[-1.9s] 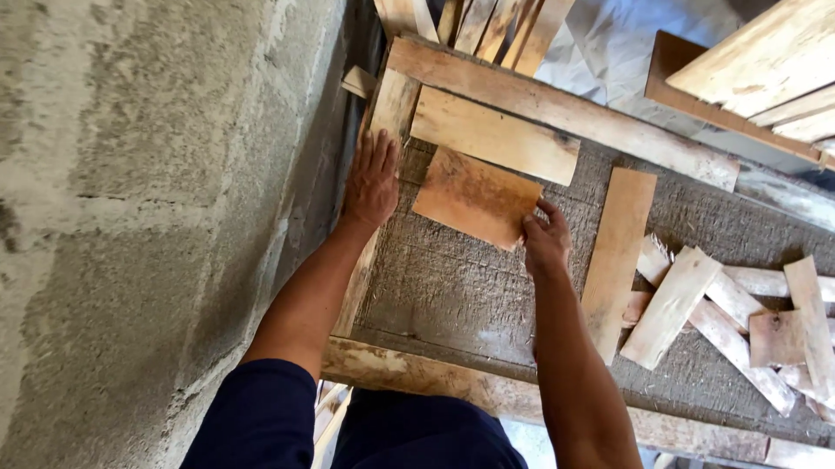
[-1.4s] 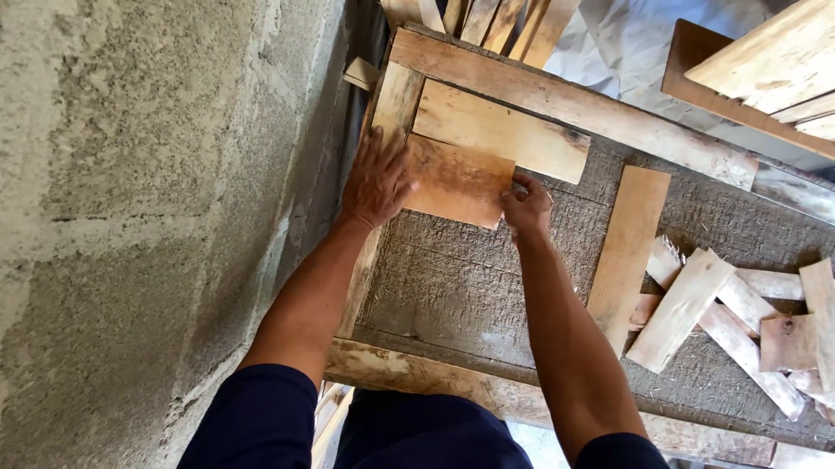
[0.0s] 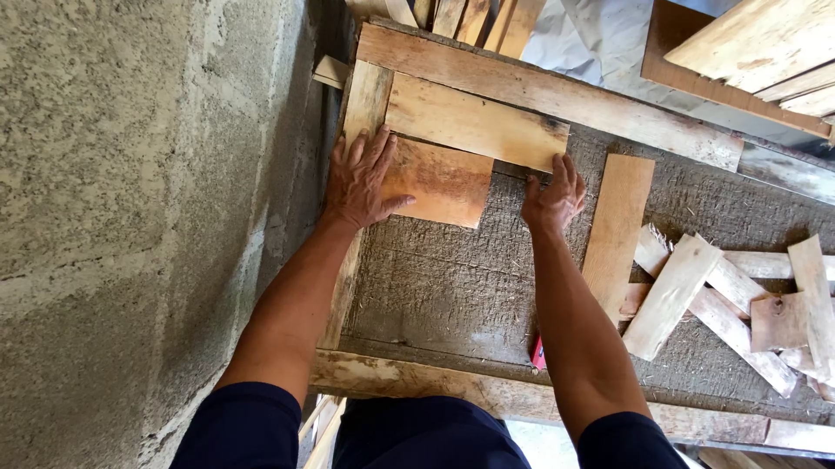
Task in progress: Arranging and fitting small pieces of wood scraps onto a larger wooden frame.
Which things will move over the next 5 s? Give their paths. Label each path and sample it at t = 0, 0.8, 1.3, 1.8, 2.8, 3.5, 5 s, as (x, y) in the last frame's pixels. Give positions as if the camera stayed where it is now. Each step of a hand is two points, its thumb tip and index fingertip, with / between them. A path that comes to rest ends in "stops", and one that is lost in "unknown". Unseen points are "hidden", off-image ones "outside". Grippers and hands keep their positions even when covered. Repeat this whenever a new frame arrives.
long tan wood slat: (616, 245) (616, 245) (616, 245) (616, 245) (616, 245) (616, 245) (505, 254)
left hand: (414, 203)/(390, 134) (412, 204)/(386, 135) (410, 202)/(386, 134) (412, 203)/(385, 133) (401, 195)/(377, 138) (363, 154)/(353, 126) (356, 264)/(342, 238)
right hand: (531, 181)/(559, 157) (565, 161)/(568, 148) (561, 160)/(567, 147) (560, 167)/(576, 156) (479, 195)/(485, 204) (546, 241)/(558, 234) (523, 290)/(519, 248)

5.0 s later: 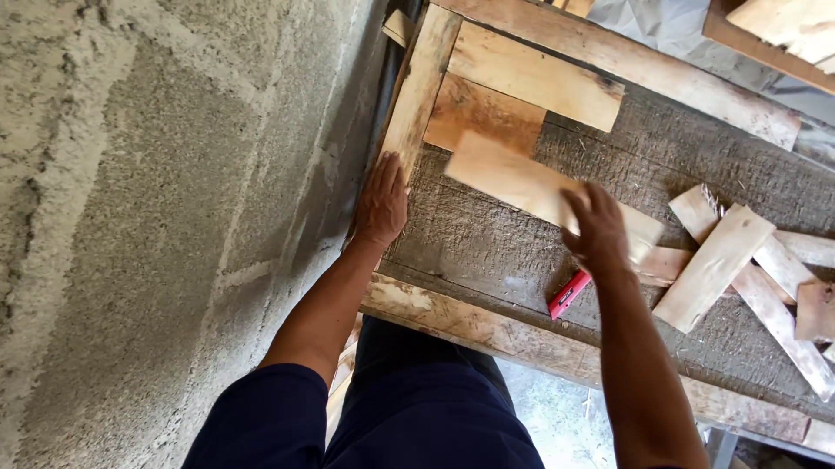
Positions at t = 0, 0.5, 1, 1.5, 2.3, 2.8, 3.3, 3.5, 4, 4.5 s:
long tan wood slat: (551, 195) (514, 194) (513, 194) (513, 196) (514, 195) (524, 194) stops
red utility knife: (569, 294) (569, 294) (569, 294) (569, 294) (569, 294) (569, 294) (569, 294) (593, 278) (674, 331) (732, 319)
left hand: (406, 186)/(398, 158) (404, 182)/(412, 163) (413, 186)/(415, 163) (416, 186)/(415, 163) (414, 185)/(418, 162) (397, 183)/(409, 150) (408, 183)/(421, 157) (409, 183)/(422, 160) (430, 200)/(431, 172) (568, 288)/(565, 266)
right hand: (564, 232)/(566, 186) (524, 223)/(522, 184) (524, 225)/(521, 187) (524, 225)/(522, 187) (524, 222)/(521, 188) (532, 226)/(535, 184) (573, 288)/(607, 294) (568, 289)/(594, 293) (655, 320)/(651, 334) (715, 312)/(714, 310)

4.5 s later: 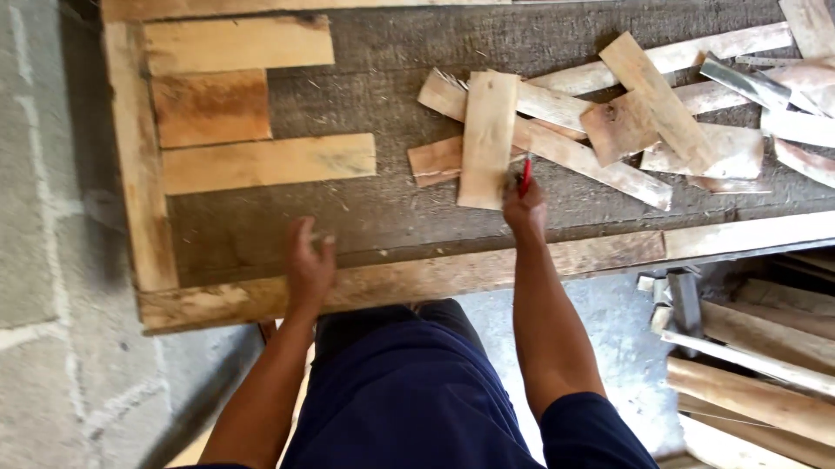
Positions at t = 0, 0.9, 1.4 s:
red utility knife: (524, 179) (569, 164) (584, 176)
whitish wood slat: (488, 139) (470, 154) (471, 157)
left hand: (329, 235)/(312, 219) (472, 206)/(447, 176) (460, 200)/(458, 193)
right hand: (509, 181)/(515, 180) (548, 181)/(557, 148) (562, 183)/(577, 169)

